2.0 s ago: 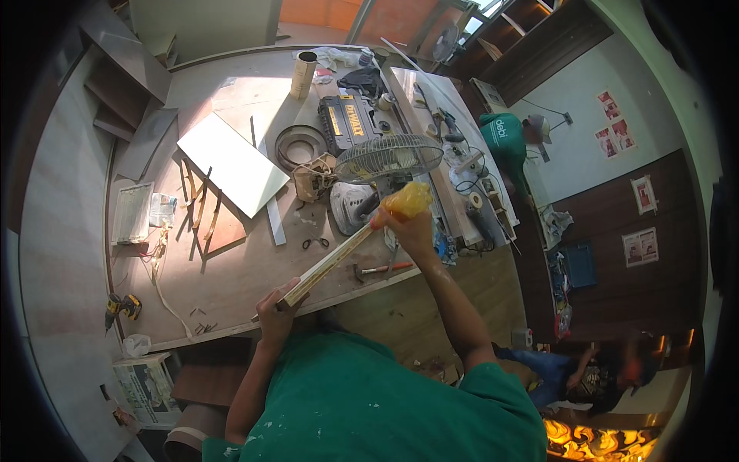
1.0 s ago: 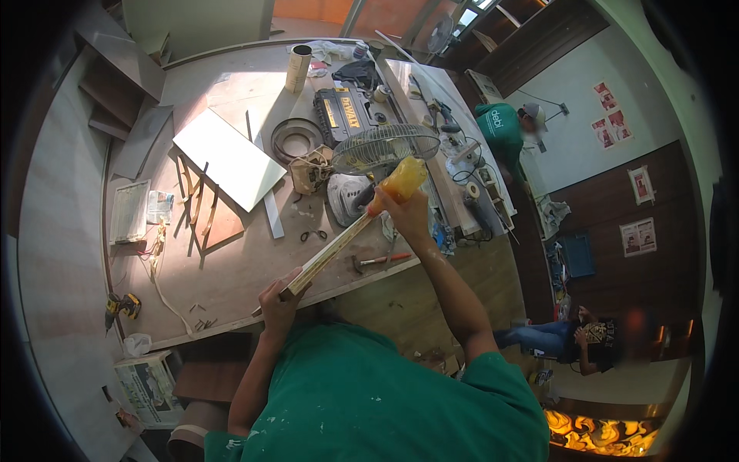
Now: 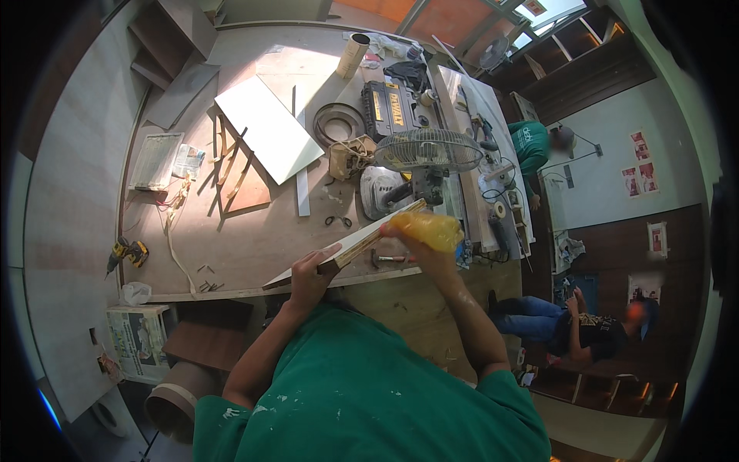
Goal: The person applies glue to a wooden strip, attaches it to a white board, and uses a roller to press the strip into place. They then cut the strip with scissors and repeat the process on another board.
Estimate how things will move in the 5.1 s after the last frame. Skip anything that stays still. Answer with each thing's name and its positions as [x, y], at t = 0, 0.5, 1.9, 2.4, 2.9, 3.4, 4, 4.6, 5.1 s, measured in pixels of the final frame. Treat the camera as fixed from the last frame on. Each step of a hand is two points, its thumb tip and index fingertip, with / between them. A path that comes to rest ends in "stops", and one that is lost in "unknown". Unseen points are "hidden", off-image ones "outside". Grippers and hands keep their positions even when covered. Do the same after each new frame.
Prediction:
yellow glue bottle with red cap: [427, 230] [404, 241] [445, 201] [437, 220] [435, 228] [460, 200] [449, 218] [435, 222] [486, 280]
white laminated board with brown back: [352, 244] [354, 243] [358, 242] [355, 249] [358, 246] [362, 244] [356, 244] [353, 248] [346, 219]
left hand: [342, 264]/[337, 246] [342, 262]/[338, 245] [335, 269]/[331, 251] [336, 273]/[332, 253] [336, 273]/[333, 254] [335, 273]/[331, 254] [340, 270]/[337, 251] [338, 270]/[337, 250] [313, 238]/[304, 228]
right hand: [391, 233]/[393, 228] [368, 251]/[371, 238] [416, 207]/[420, 202] [412, 220]/[416, 214] [406, 232]/[410, 226] [438, 203]/[441, 198] [412, 224]/[415, 223] [403, 230]/[407, 222] [492, 275]/[482, 265]

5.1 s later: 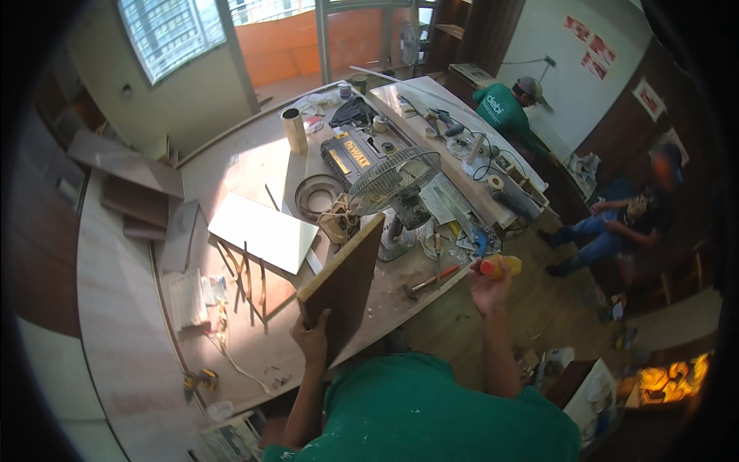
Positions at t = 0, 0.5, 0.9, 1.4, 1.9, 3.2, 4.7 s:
yellow glue bottle with red cap: [499, 267] [493, 273] [507, 176] [458, 172] [499, 202] [417, 271] [475, 258]
white laminated board with brown back: [344, 283] [279, 255] [372, 261] [353, 281] [345, 308] [350, 303] [359, 295]
left hand: [324, 313]/[314, 308] [172, 347]/[162, 336] [275, 321]/[270, 317] [309, 314]/[305, 313] [312, 317]/[314, 305] [345, 306]/[324, 311] [348, 309]/[324, 315]
right hand: [501, 260]/[488, 255] [496, 275]/[478, 257] [516, 170]/[498, 170] [448, 175]/[427, 171] [469, 180]/[451, 169] [353, 304]/[349, 272] [404, 277]/[406, 252]

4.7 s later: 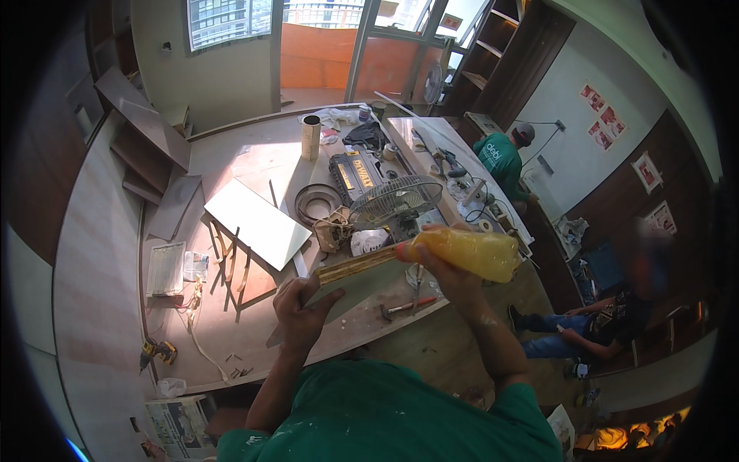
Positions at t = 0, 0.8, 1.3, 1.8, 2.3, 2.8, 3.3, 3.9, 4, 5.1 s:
yellow glue bottle with red cap: [464, 252] [480, 247] [474, 245] [493, 230] [492, 235] [462, 263] [507, 245] [492, 255] [484, 256] [468, 273]
white laminated board with brown back: [352, 283] [359, 283] [359, 286] [367, 279] [372, 280] [360, 291] [376, 282] [372, 290] [363, 294] [373, 216]
left hand: [340, 294]/[315, 296] [332, 298]/[315, 296] [326, 299]/[309, 298] [319, 301]/[305, 289] [327, 303]/[311, 300] [331, 305]/[312, 302] [331, 304]/[315, 297] [330, 306]/[314, 302] [331, 307]/[312, 308] [215, 191]/[241, 172]
right hand: [403, 260]/[408, 239] [437, 246]/[444, 230] [452, 235]/[454, 227] [464, 229]/[472, 220] [466, 234]/[468, 227] [420, 259]/[423, 245] [476, 239]/[486, 227] [467, 247]/[471, 237] [451, 253]/[455, 242] [447, 295]/[448, 254]

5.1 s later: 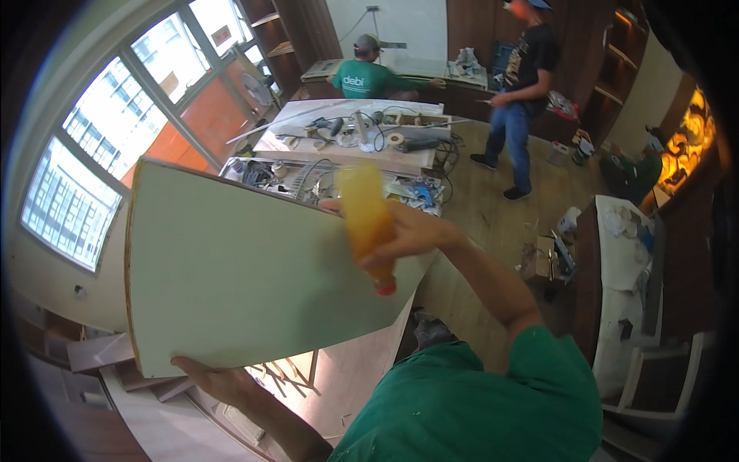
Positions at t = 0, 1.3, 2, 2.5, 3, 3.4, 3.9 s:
yellow glue bottle with red cap: [368, 225] [384, 264] [363, 275] [278, 313] [234, 435] outside [287, 351]
white laminated board with brown back: [260, 271] [416, 254] [394, 271] [298, 361] outside outside [307, 432]
left hand: [177, 364]/[178, 334] [398, 326]/[402, 316] [400, 339]/[400, 330] [306, 405]/[309, 394] [331, 454]/[329, 443] outside [324, 453]/outside
right hand: [366, 264]/[341, 229] [383, 265]/[382, 263] [371, 275]/[369, 271] [291, 324]/[290, 321] [247, 442]/[245, 439] outside [292, 370]/[291, 360]

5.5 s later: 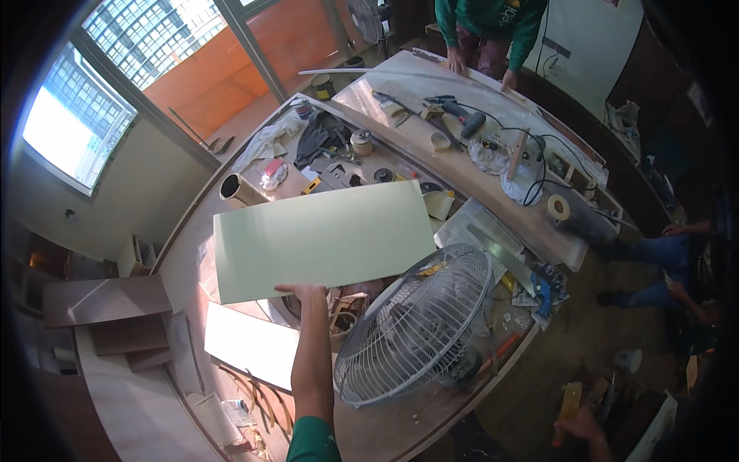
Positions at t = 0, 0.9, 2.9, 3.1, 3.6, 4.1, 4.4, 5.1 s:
yellow glue bottle with red cap: [568, 411] hidden [498, 344] [489, 328] hidden hidden hidden [425, 380]
white laminated board with brown back: [321, 239] [348, 234] stops
left hand: [275, 285]/[290, 255] [323, 259]/[339, 273] [366, 433]/[372, 433] [384, 443]/[388, 445] [389, 435]/[394, 436] [396, 437]/[400, 439] stops
right hand: [559, 427]/[565, 420] [564, 413]/[565, 414] [495, 365]/[497, 350] [491, 354]/[494, 338] [486, 345]/[490, 330] [519, 325]/[523, 310] [525, 330]/[529, 315] [426, 376]/[424, 372]

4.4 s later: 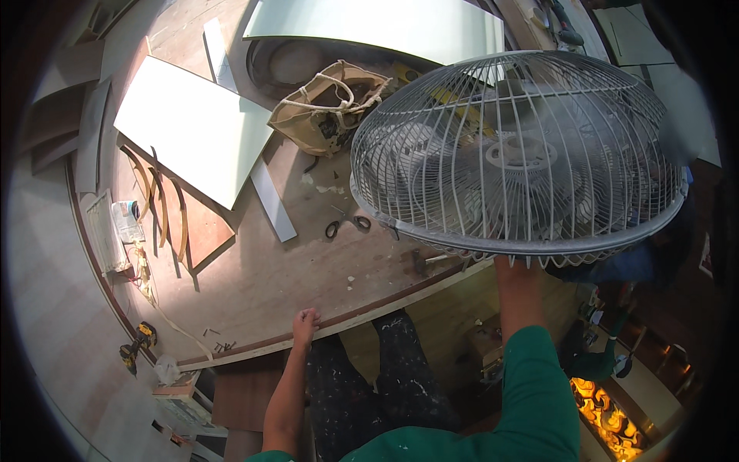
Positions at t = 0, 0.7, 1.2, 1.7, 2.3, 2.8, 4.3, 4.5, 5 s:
yellow glue bottle with red cap: hidden [390, 240] [269, 96] [318, 79] [299, 84] [299, 84] hidden hidden hidden
white laminated board: [193, 129] [193, 129] [193, 129] [193, 129] [194, 126] [191, 124] [50, 220] [119, 360] [286, 458]
left hand: [312, 308]/[315, 311] [313, 308]/[318, 309] [294, 335]/[299, 335] [280, 326]/[288, 325] [240, 194]/[266, 200] [222, 174]/[236, 174] unknown
right hand: [498, 243]/[507, 231] [398, 235]/[390, 228] [268, 93]/[285, 83] [307, 80]/[325, 66] [333, 305]/[337, 297] [408, 335]/[409, 330] [391, 334]/[391, 326] [360, 330]/[346, 325] [375, 384]/[350, 393]

